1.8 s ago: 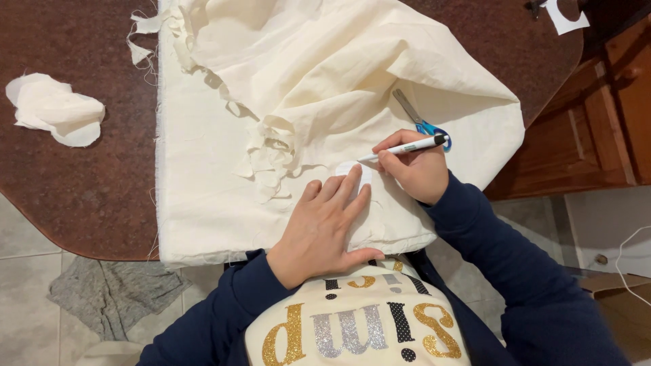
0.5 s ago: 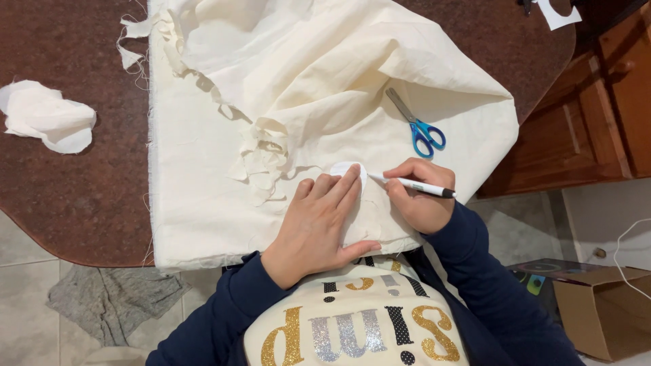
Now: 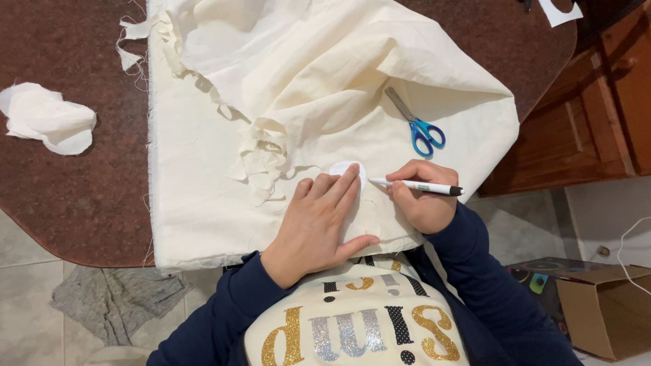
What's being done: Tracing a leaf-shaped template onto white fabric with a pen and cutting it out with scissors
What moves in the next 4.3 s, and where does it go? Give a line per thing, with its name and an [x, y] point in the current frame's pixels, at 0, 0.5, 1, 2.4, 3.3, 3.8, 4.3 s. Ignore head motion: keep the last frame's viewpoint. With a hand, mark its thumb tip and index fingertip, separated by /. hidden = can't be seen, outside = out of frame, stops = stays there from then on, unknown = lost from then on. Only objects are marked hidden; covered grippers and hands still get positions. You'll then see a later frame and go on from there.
white pen with black clip: [415, 185] [426, 164] [306, 177] [234, 156] stops
blue-handled scissors: [414, 122] [414, 122] [414, 122] [459, 139] [492, 220] stops
white leaf-shaped paper template: [348, 177] [352, 180] [188, 176] [186, 169] stops
left hand: [380, 240]/[357, 177] [341, 190]/[350, 183] [189, 189]/[180, 173] [357, 175]/[359, 154] [468, 158]/[464, 148] [354, 122]/[380, 131] outside
right hand: [396, 180]/[390, 182] [404, 157]/[401, 150] [324, 208]/[311, 171] [441, 162]/[455, 151] unknown

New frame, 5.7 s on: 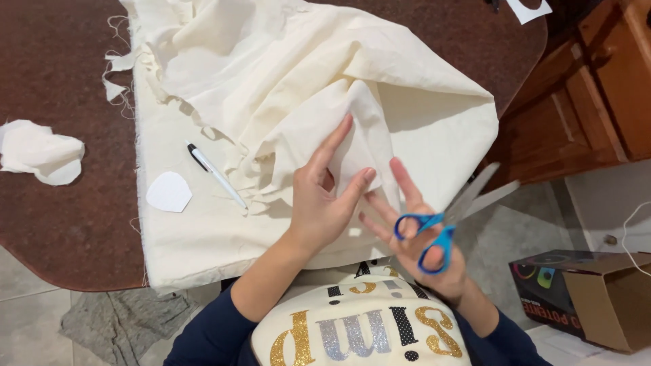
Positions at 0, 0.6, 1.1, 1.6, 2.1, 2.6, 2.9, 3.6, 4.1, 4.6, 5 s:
blue-handled scissors: [449, 221] [411, 232] [387, 218] [378, 211] [377, 213] [379, 210] [380, 209] [385, 203] stops
left hand: [371, 171]/[348, 120] [364, 179]/[344, 135] [375, 182]/[349, 133] [376, 182]/[347, 135] [374, 180]/[343, 134] [377, 185]/[349, 136] [379, 187]/[352, 137] stops
right hand: [435, 254]/[393, 180] [422, 267]/[409, 273] [392, 246]/[383, 264] [382, 239]/[379, 259] [379, 241]/[383, 264] [382, 238]/[383, 260] [382, 237]/[385, 259] [388, 227]/[381, 249] [390, 229]/[386, 250] [387, 228]/[383, 247] [390, 226]/[383, 244]

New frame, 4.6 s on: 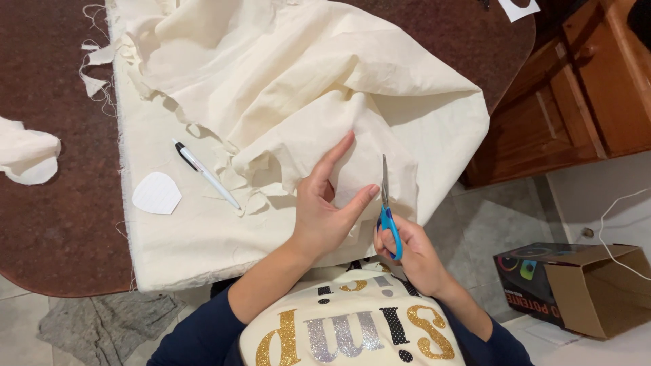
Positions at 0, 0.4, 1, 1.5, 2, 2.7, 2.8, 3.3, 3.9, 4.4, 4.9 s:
blue-handled scissors: [386, 206] [389, 205] [385, 199] [387, 204] [387, 198] [383, 200] [379, 202] [359, 199] [366, 199] [363, 187] [372, 193]
large cream-white fabric sheet: [292, 136] [291, 135] [290, 135] [289, 136] [287, 137] [293, 137] [296, 136] [296, 136] [280, 137] [271, 138] [272, 140]
left hand: [374, 189]/[347, 137] [376, 189]/[348, 136] [375, 188]/[347, 137] [373, 187]/[344, 136] [374, 190]/[347, 138] [352, 194]/[332, 137] [350, 195]/[330, 138] [345, 198]/[323, 138] [330, 186]/[312, 136] [329, 192]/[309, 138] [327, 194]/[310, 140]
right hand: [383, 226]/[379, 245] [385, 224]/[378, 242] [383, 216]/[374, 232] [385, 222]/[384, 243] [388, 214]/[384, 234] [394, 214]/[383, 241] [385, 215]/[375, 240] [359, 217]/[354, 238] [373, 214]/[376, 235] [371, 202]/[381, 225] [382, 211]/[402, 226]

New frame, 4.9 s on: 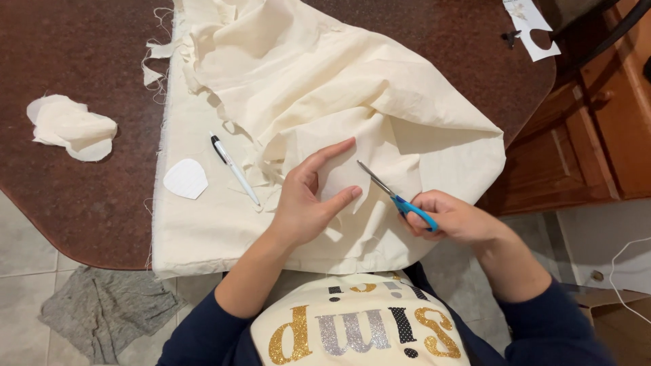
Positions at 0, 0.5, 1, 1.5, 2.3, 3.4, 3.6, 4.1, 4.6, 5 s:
blue-handled scissors: [396, 198] [388, 190] [391, 194] [391, 196] [384, 198] [376, 192] [372, 192] [376, 194] [378, 195] [379, 198]
large cream-white fabric sheet: [315, 136] [313, 136] [310, 137] [306, 138] [304, 138] [300, 139] [301, 139] [305, 139] stops
left hand: [359, 191]/[349, 140] [358, 194]/[348, 139] [355, 199]/[351, 142] [349, 204]/[351, 146] [339, 190]/[334, 159] [337, 192]/[327, 150] [341, 196]/[334, 153] [341, 205]/[351, 163] [338, 209]/[362, 172] [337, 219]/[365, 187]
right hand: [404, 216]/[422, 233] [402, 206]/[416, 225] [403, 209]/[425, 218] [402, 214]/[423, 217] [393, 216]/[411, 219] [386, 211]/[407, 212] [384, 209]/[402, 210] [387, 211]/[405, 209] [394, 210]/[413, 206] [399, 211]/[416, 203]

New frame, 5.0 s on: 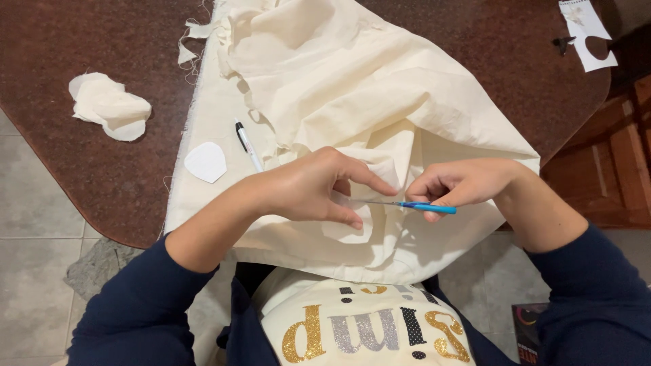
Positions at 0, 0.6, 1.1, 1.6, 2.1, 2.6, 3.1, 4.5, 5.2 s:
blue-handled scissors: [404, 204] [404, 192] [397, 195] [376, 190] [374, 180] [364, 182] [363, 185] [346, 197] [427, 170]
leaf-shaped white fabric piece: hidden hidden hidden hidden hidden hidden hidden [318, 208] [319, 231]
left hand: [359, 223]/[392, 193] [339, 207]/[332, 147] [344, 200]/[331, 169] [324, 198]/[293, 167] [317, 196]/[284, 165] [317, 201]/[283, 165] [320, 207]/[289, 169] [332, 218]/[299, 169] [320, 251]/[316, 197]
right hand: [423, 220]/[442, 213] [419, 205]/[432, 207] [413, 213]/[425, 212] [388, 208]/[402, 207] [392, 199]/[409, 192] [384, 201]/[404, 189] [383, 204]/[404, 192] [368, 216]/[386, 200] [452, 200]/[438, 196]

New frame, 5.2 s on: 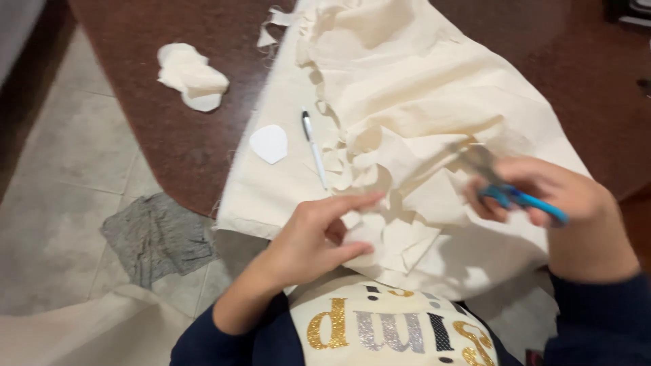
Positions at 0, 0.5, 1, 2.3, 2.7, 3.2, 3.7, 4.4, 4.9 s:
white pen with black clip: [314, 148] [314, 148] [314, 148] [314, 148] [314, 148] [314, 148] [314, 148] [327, 134] [520, 166]
blue-handled scissors: [501, 188] [578, 233] [573, 264] [585, 228] [609, 225] outside [527, 194] [506, 144] [506, 144]
white leaf-shaped paper template: [269, 144] [269, 144] [269, 144] [269, 144] [269, 144] [269, 144] [269, 144] [288, 154] [352, 166]
large cream-white fabric sheet: [392, 142] [392, 142] [408, 142] [425, 150] [435, 149] [443, 150] [428, 148] [423, 146] [423, 146]
leaf-shaped white fabric piece: [365, 229] [250, 96] stops
left hand: [370, 248]/[376, 195] [300, 123]/[289, 80] [371, 191]/[410, 126] [432, 162]/[457, 112] [462, 192]/[471, 167] [429, 200]/[435, 197] [409, 232]/[426, 180] [298, 175]/[291, 153] [355, 169]/[357, 174]
right hand: [530, 222]/[504, 217] [572, 275]/[520, 272] [541, 268]/[538, 212] [534, 244]/[518, 197] [559, 244]/[505, 244] [586, 269]/[547, 260] [508, 218]/[523, 214] [322, 151]/[342, 153] [474, 167]/[461, 161]

